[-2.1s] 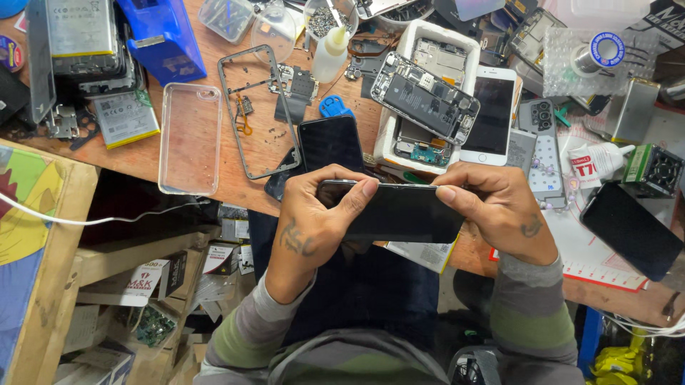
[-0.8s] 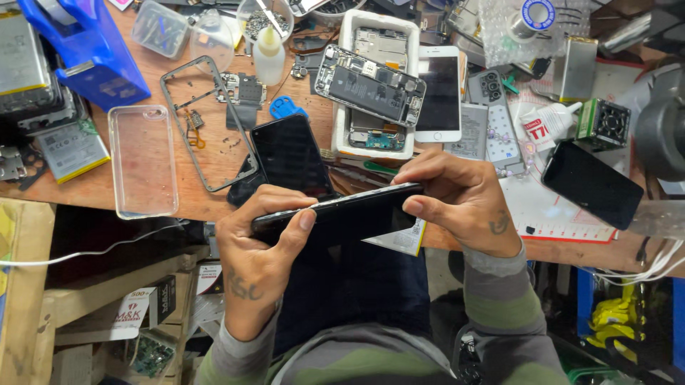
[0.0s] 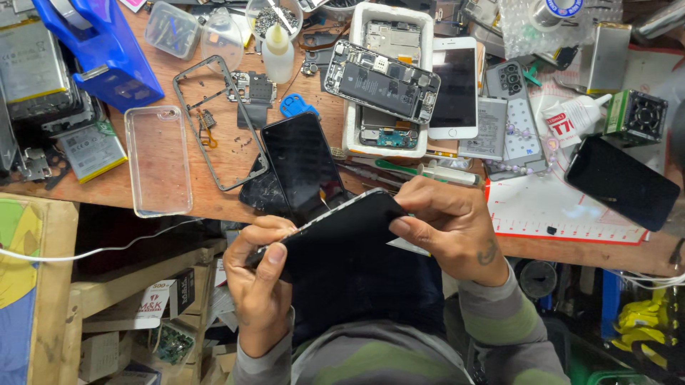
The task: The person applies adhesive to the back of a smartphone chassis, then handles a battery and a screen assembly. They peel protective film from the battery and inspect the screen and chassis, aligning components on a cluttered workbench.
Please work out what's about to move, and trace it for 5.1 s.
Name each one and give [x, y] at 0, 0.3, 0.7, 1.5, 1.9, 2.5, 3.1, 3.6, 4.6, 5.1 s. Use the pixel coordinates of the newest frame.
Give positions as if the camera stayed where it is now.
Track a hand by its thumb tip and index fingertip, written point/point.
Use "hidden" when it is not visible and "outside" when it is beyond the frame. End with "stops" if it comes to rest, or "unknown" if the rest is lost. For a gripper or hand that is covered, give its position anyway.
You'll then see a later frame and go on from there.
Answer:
black smartphone chassis with open back: [334, 235] [346, 253] [368, 247] [362, 241] [366, 240] [371, 242] [352, 235] [353, 250] [362, 247] [390, 202]
left hand: [282, 247]/[288, 237] [303, 252]/[308, 221] [357, 227]/[356, 223] [334, 222]/[342, 216] [372, 245]/[363, 221] [376, 246]/[370, 226] [332, 234]/[324, 217] [341, 260]/[331, 223] [342, 249]/[341, 231] [383, 247]/[379, 238]
right hand: [399, 225]/[391, 213] [389, 243]/[379, 229] [388, 242]/[382, 231] [390, 237]/[381, 218] [395, 238]/[386, 221] [393, 246]/[385, 227] [388, 257]/[388, 232] [389, 259]/[384, 242] [388, 261]/[381, 208] [431, 231]/[386, 190]

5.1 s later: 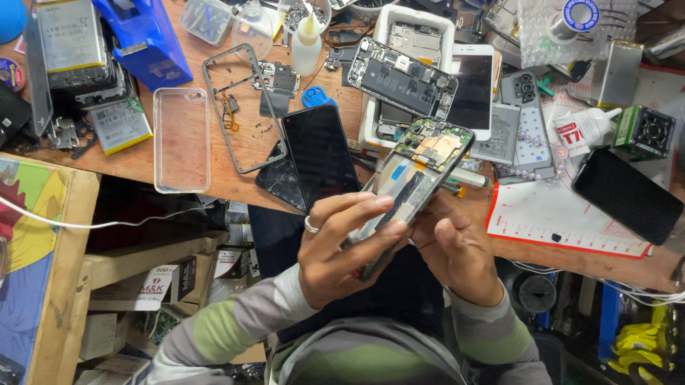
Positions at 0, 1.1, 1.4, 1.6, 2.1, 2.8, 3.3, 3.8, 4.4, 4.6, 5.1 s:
black smartphone chassis with open back: [410, 192] [394, 176] [379, 169] [370, 166] [377, 175] [385, 181] [388, 179] [390, 185] [388, 189] stops
left hand: [399, 236]/[398, 223] [373, 179]/[385, 154] [365, 172]/[371, 145] [364, 174]/[362, 143] [374, 192]/[367, 150] [376, 205]/[377, 160] [375, 210]/[376, 168] [379, 201]/[378, 175] [377, 191]/[377, 178] stops
right hand: [448, 223]/[406, 183] [421, 181]/[411, 158] [384, 232]/[393, 169] [382, 188]/[371, 171] [385, 177]/[387, 165] [382, 167]/[386, 161] [381, 174]/[435, 101] [383, 178]/[414, 115] [387, 182]/[412, 122] [387, 185]/[412, 125] [385, 184]/[410, 128]

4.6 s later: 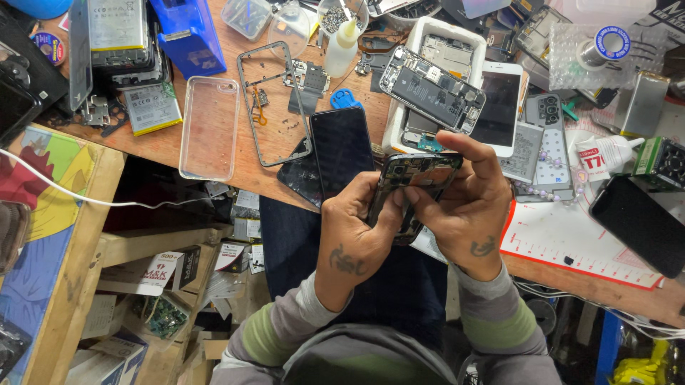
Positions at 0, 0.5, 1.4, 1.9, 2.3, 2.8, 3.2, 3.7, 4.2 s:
black smartphone chassis with open back: [412, 195] [412, 194] [395, 179] [406, 193] [408, 194] [382, 184] stops
left hand: [401, 191]/[403, 182] [399, 191]/[401, 183] [377, 187]/[384, 156] [389, 213]/[395, 167] [400, 208]/[398, 166] [378, 183]/[372, 151] [376, 183]/[372, 153] [378, 187]/[373, 154] [376, 187]/[367, 152]
right hand: [411, 189]/[444, 132] [410, 187]/[441, 135] [386, 218]/[431, 115] [394, 191]/[424, 127] [398, 184]/[418, 143] [409, 170]/[436, 128] [396, 184]/[396, 162] [392, 186]/[396, 166] [391, 185]/[399, 161]

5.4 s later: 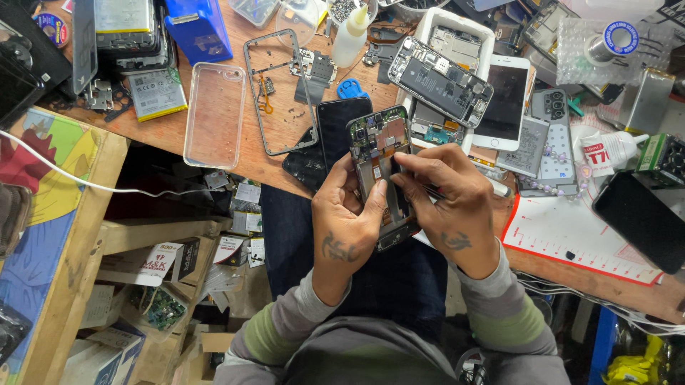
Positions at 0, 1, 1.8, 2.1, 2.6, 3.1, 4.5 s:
black smartphone chassis with open back: [385, 179] [387, 179] [387, 178] [387, 178] [385, 178] [392, 192] [387, 185]
left hand: [383, 183]/[372, 147] [389, 188]/[378, 149] [387, 187]/[375, 149] [386, 187]/[375, 148] [384, 185]/[371, 149] [387, 188]/[370, 143] [382, 177]/[363, 127]
right hand: [396, 179]/[399, 154] [399, 172]/[407, 161] [398, 173]/[404, 156] [396, 176]/[403, 166] [402, 180]/[418, 152] [422, 173]/[428, 143] [414, 203]/[411, 192]

